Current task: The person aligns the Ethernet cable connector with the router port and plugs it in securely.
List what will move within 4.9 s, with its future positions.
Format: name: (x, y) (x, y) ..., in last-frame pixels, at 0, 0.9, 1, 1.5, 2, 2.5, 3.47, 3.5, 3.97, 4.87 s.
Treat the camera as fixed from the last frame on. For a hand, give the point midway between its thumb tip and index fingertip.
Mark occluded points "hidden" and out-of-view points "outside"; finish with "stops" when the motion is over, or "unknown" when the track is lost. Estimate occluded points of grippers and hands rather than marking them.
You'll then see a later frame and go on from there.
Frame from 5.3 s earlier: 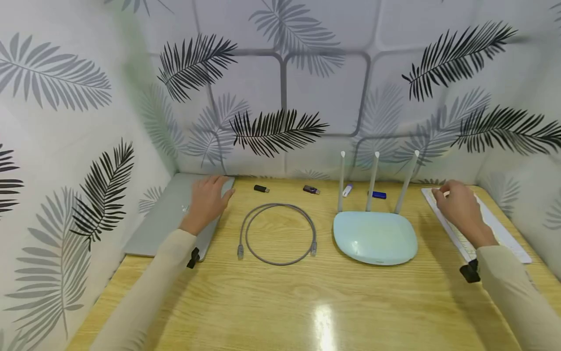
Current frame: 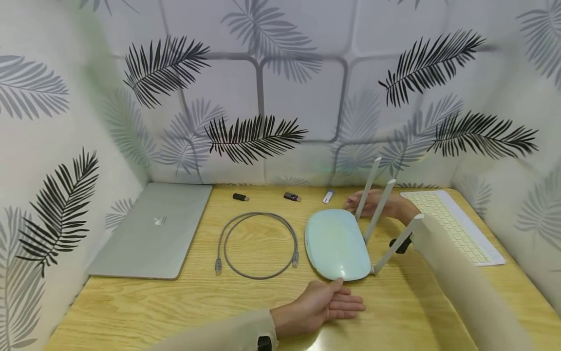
pale blue router with three antennas: (337, 244) (351, 248) (353, 247) (364, 240) (362, 233) (359, 230) stops
left hand: (344, 277) (338, 267) (337, 265) (337, 249) (324, 224) (322, 215) (309, 215) (308, 215) (263, 221) (229, 262)
right hand: (346, 199) (370, 220) (374, 221) (388, 225) (387, 230) (386, 231) (376, 228) stops

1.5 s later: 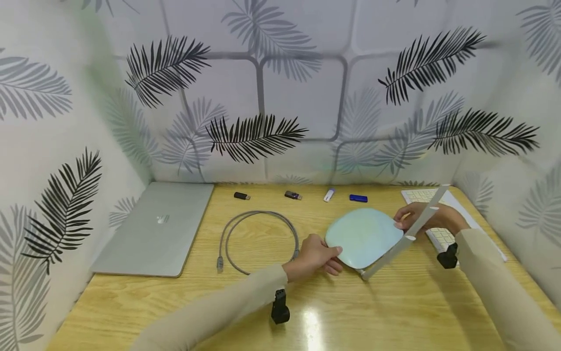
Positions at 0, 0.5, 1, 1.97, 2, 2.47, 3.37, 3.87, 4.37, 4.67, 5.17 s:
pale blue router with three antennas: (364, 238) (363, 231) (359, 228) stops
gray coiled Ethernet cable: (244, 272) (244, 272) (244, 272) (244, 272) (244, 272) (244, 272) (260, 272) (264, 270) (281, 263) (287, 273) (293, 282)
left hand: (338, 247) (325, 222) (322, 214) (310, 213) (308, 213) (264, 220) (230, 260) (240, 270) (264, 265) (287, 259) (305, 259)
right hand: (388, 223) (387, 228) (386, 229) (377, 226) stops

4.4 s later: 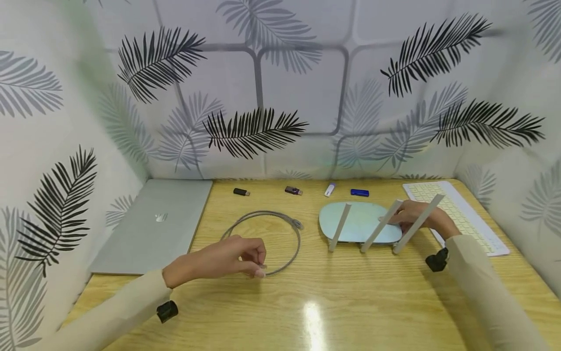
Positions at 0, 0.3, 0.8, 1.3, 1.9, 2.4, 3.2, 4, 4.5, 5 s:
gray coiled Ethernet cable: (284, 267) (291, 279) (294, 293) (284, 320) (312, 324) (322, 323) stops
left hand: (266, 263) (289, 257) (307, 257) (324, 263) (355, 257) (359, 254) (356, 251) (354, 249) (350, 247) (350, 241)

